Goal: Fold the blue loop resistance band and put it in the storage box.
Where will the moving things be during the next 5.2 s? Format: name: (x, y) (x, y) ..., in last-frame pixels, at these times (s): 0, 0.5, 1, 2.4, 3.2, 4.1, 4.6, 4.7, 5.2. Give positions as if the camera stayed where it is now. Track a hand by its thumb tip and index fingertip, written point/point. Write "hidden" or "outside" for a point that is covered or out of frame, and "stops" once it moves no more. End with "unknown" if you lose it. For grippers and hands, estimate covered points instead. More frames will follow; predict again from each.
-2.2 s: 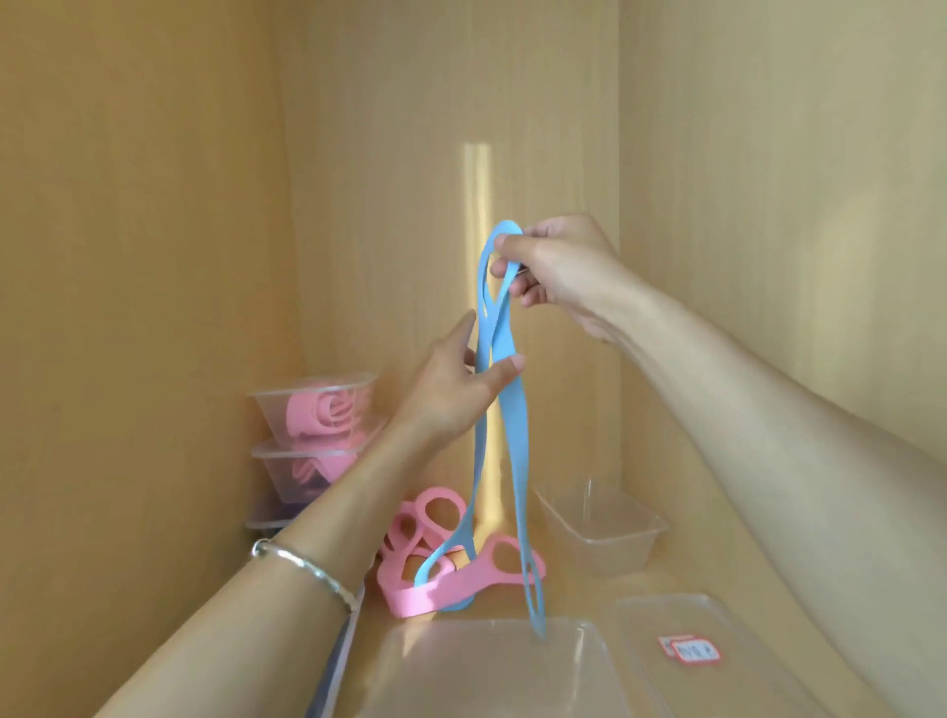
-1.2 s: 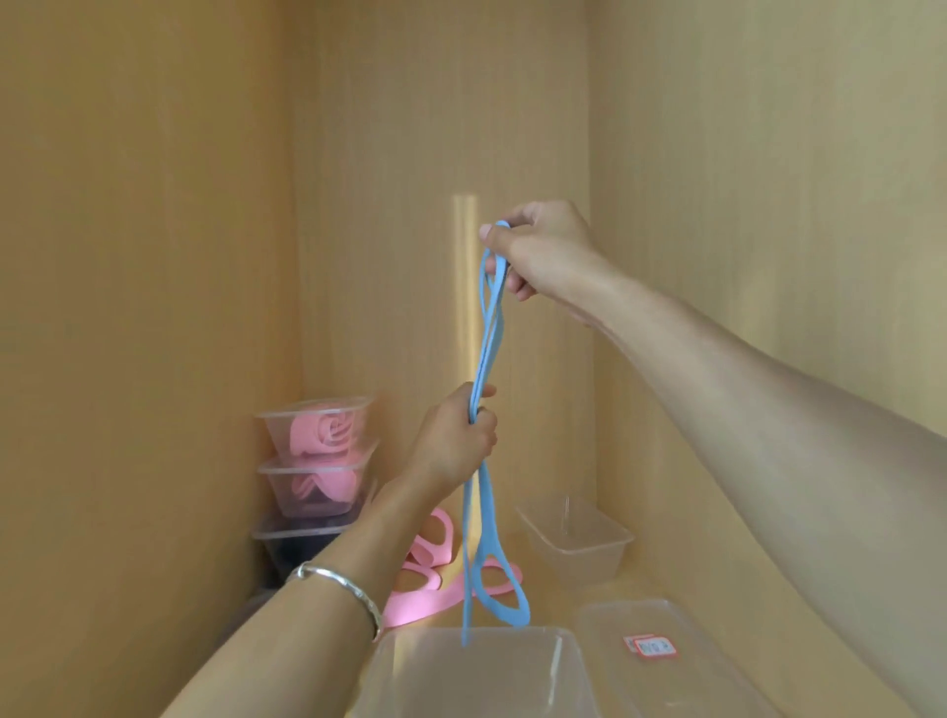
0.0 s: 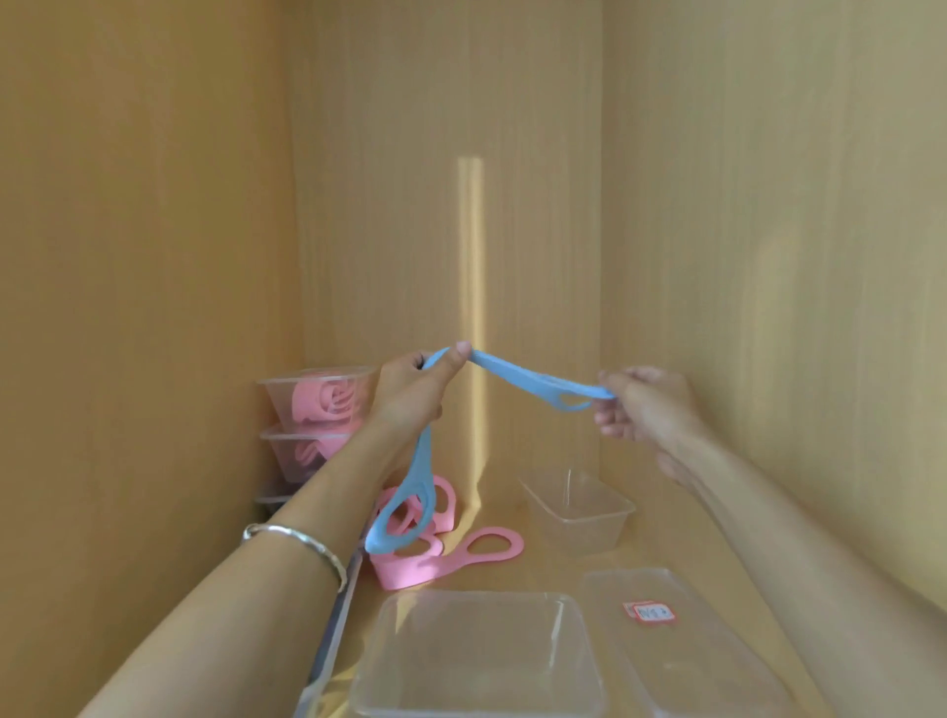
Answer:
blue loop resistance band: (462, 355) (495, 458) (500, 478) outside outside outside outside outside outside
clear lid with red-edged label: (678, 640) (678, 640) (678, 640) (678, 640) (676, 664) (474, 614) (470, 623) (473, 625) (497, 619)
left hand: (468, 341)/(450, 366) (499, 372)/(500, 363) (521, 372)/(522, 357) (505, 608)/(512, 604) (508, 678)/(470, 683) (513, 669)/(493, 653) (480, 662)/(450, 681) (483, 661)/(447, 671) (495, 690)/(473, 557)
right hand: (602, 379)/(600, 386) (520, 485)/(519, 487) (452, 488)/(481, 460) (517, 622)/(504, 649) (605, 627)/(619, 639) (502, 635)/(439, 625) (490, 631)/(437, 612) (485, 641)/(449, 653) (492, 655)/(453, 621)

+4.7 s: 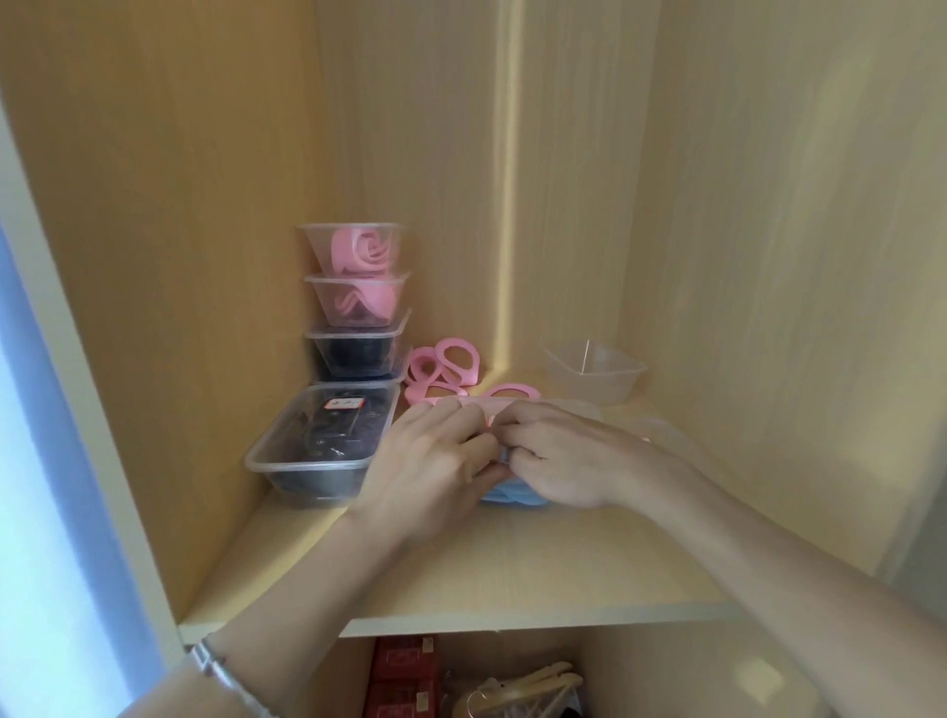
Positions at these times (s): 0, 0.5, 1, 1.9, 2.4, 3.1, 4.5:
blue loop resistance band: (512, 486) (512, 486) (512, 486) (512, 486) (512, 486) (519, 477) (331, 406)
clear plastic storage box: (512, 471) (512, 471) (512, 471) (512, 471) (512, 471) (529, 466) (319, 399)
clear lid with red-edged label: (500, 420) (519, 425) (523, 425) (520, 426) (520, 428) (524, 436) (322, 370)
left hand: (507, 449)/(476, 457) (514, 477)/(497, 391) (516, 473)/(497, 395) (513, 478)/(503, 403) (508, 493)/(480, 397) (498, 510)/(523, 428) (508, 402)/(503, 383)
right hand: (507, 440)/(477, 451) (513, 451)/(480, 430) (514, 446)/(501, 436) (541, 406)/(545, 415) (535, 405)/(537, 391) (542, 411)/(532, 398) (532, 372)/(524, 366)

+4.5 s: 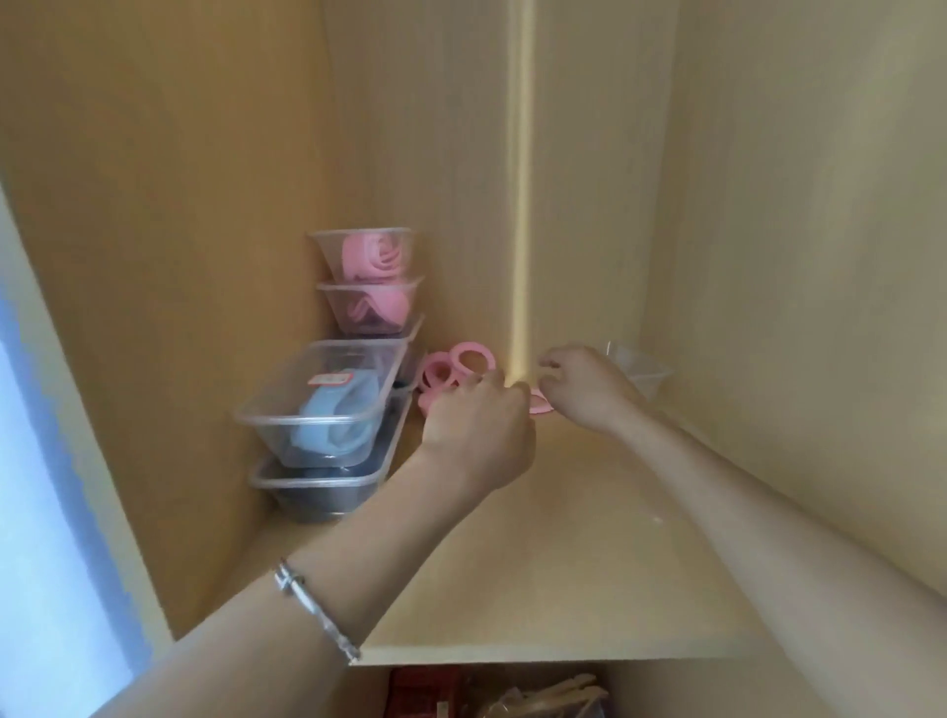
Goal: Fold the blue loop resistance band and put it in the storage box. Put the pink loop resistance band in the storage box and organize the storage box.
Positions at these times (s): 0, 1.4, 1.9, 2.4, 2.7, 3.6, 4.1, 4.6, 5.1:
pink loop resistance band: (456, 372) (492, 378) (494, 376) (513, 311) (522, 305) (513, 325) (531, 339) (533, 339) (541, 342)
clear plastic storage box: (633, 372) (577, 458) (575, 461) (548, 493) (549, 475) stops
left hand: (521, 412)/(516, 392) (479, 393)/(475, 388) (500, 387)/(500, 382) (510, 282)/(519, 271) (519, 254)/(520, 240) (482, 236)/(497, 249) (525, 270)/(495, 247) (557, 304)/(571, 285) (576, 297)/(568, 291)
right hand: (548, 379)/(539, 372) (630, 415)/(626, 449) (598, 393)/(604, 430) (575, 412)/(568, 440) (546, 315)/(544, 329) (539, 312)/(534, 317) (567, 271)/(567, 273) (582, 237)/(583, 234) (584, 233)/(573, 222)

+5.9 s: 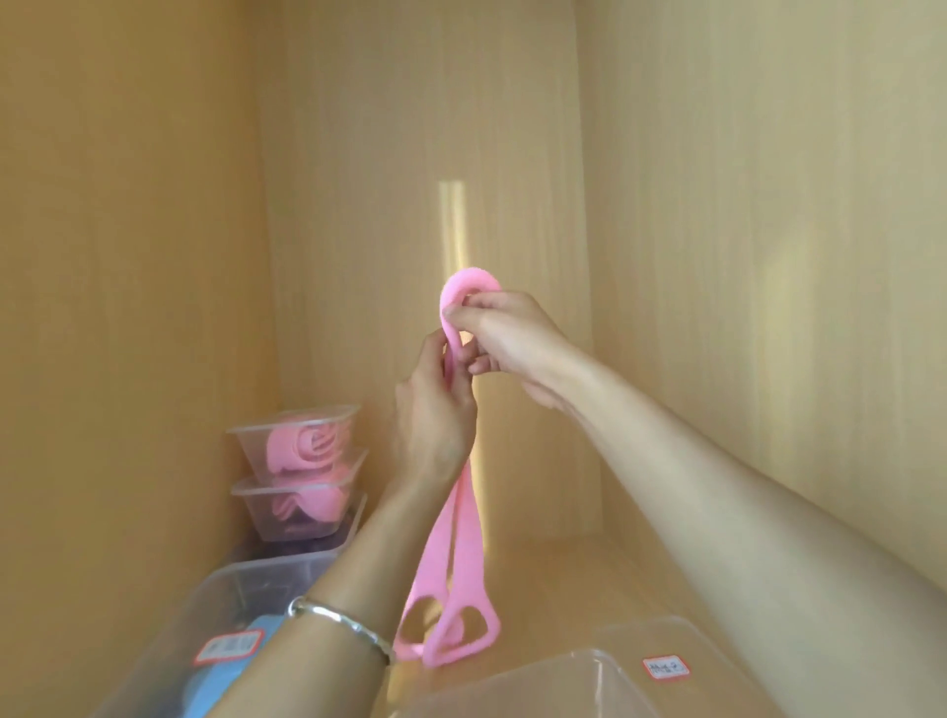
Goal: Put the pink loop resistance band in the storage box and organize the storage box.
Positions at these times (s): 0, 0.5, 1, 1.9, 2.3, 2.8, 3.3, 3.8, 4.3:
pink loop resistance band: (460, 481) (446, 461) (463, 421) (546, 542) (558, 582) (546, 557) (492, 682) outside outside
left hand: (457, 356)/(464, 360) (455, 432)/(459, 392) (480, 422)/(494, 432) (492, 444)/(525, 422) (513, 470)/(539, 456) (505, 446)/(530, 444) (497, 628)/(463, 614) (537, 715)/outside (485, 664)/(476, 701)
right hand: (451, 323)/(449, 337) (430, 278)/(429, 294) (510, 217)/(501, 236) (699, 475)/(741, 571) outside/(543, 556) (548, 715)/(520, 584) outside/(509, 699) outside (556, 684)/(558, 703)

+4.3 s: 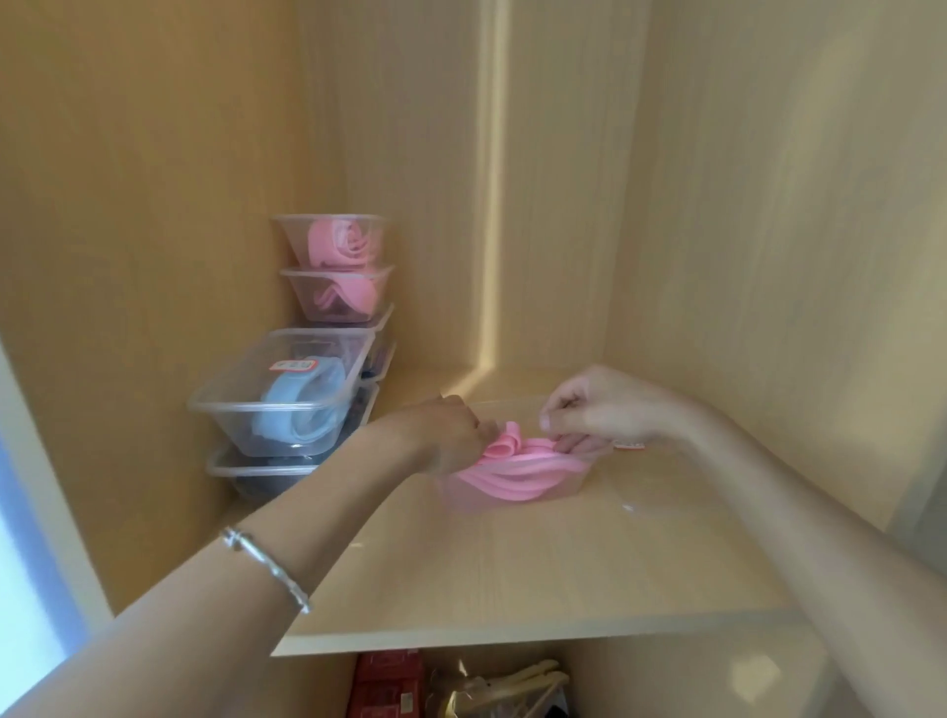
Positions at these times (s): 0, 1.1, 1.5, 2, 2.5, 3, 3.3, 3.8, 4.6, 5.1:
pink loop resistance band: (515, 466) (494, 444) (495, 444) (500, 443) (510, 454) stops
clear lid with red-edged label: (658, 477) (667, 476) (631, 386) (496, 393) (509, 411) (506, 412) (502, 414) (503, 420) (502, 421) (511, 416)
left hand: (484, 410)/(475, 438) (457, 404)/(478, 396) (458, 405)/(456, 434) (459, 408)/(453, 433) (479, 363)/(482, 353) (483, 396)/(484, 390) (481, 400)/(488, 399) (487, 409)/(488, 397) (511, 470)/(492, 405) (519, 464)/(495, 400)
right hand: (537, 424)/(536, 435) (591, 463)/(612, 459) (591, 359)/(598, 355) (508, 426)/(487, 415) (526, 440)/(503, 430) (512, 398)/(518, 375) (513, 403)/(519, 386) (491, 427)/(514, 407) (500, 454)/(505, 401) (530, 410)/(532, 400)

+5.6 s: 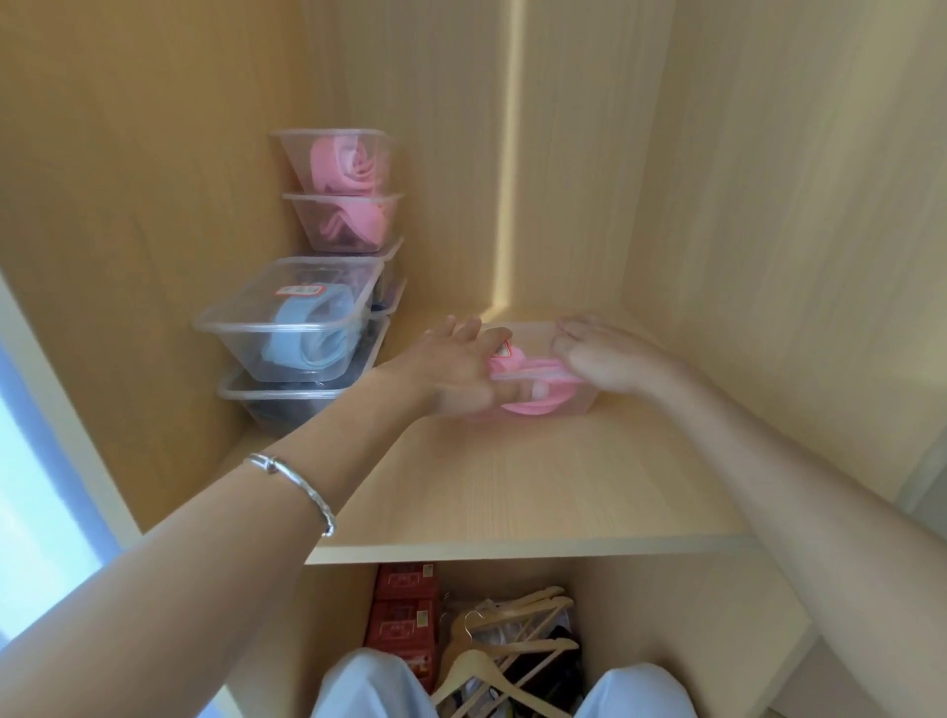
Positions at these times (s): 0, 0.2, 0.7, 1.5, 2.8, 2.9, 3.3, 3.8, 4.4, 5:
blue loop resistance band: (311, 329) (311, 329) (311, 329) (311, 329) (421, 351) (481, 343) (574, 291) (539, 268) (546, 271) (546, 271)
pink loop resistance band: (533, 382) (533, 382) (530, 374) (460, 288) hidden hidden (446, 298) stops
clear plastic storage box: (293, 323) (293, 323) (293, 323) (293, 323) (419, 338) (481, 331) (578, 282) (542, 261) stops
clear lid with red-edged label: (293, 292) (293, 292) (293, 292) (293, 292) (416, 306) (480, 301) (580, 259) (544, 240) stops
clear plastic storage box: (525, 375) (525, 375) (525, 367) (446, 298) hidden hidden (446, 293) stops
clear lid with red-edged label: (525, 346) (526, 347) (518, 342) (447, 278) hidden hidden (447, 281) stops
lidded clear box with black items: (289, 401) (289, 401) (289, 401) (289, 401) (444, 423) (495, 413) (586, 345) (553, 317) stops
clear box with rolled pink band: (336, 161) (336, 161) (336, 161) (336, 161) (336, 161) (336, 161) (336, 161) (336, 161) (333, 165) (425, 131)
left hand: (540, 386)/(511, 331) (542, 356)/(508, 325) (537, 400)/(523, 339) (481, 309)/(460, 303) (401, 413)/(373, 404) (461, 404)/(440, 386) (584, 335)/(560, 333) (506, 329)/(501, 323) (427, 199)/(426, 176) (463, 157)/(447, 125)
right hand: (569, 334)/(559, 346) (556, 338)/(557, 332) (555, 321)/(537, 325) (520, 305)/(518, 336) (472, 364)/(478, 384) (524, 357)/(530, 379) (642, 264)/(612, 282) (572, 254)/(556, 269) (577, 243)/(572, 252) (593, 248)/(578, 237)

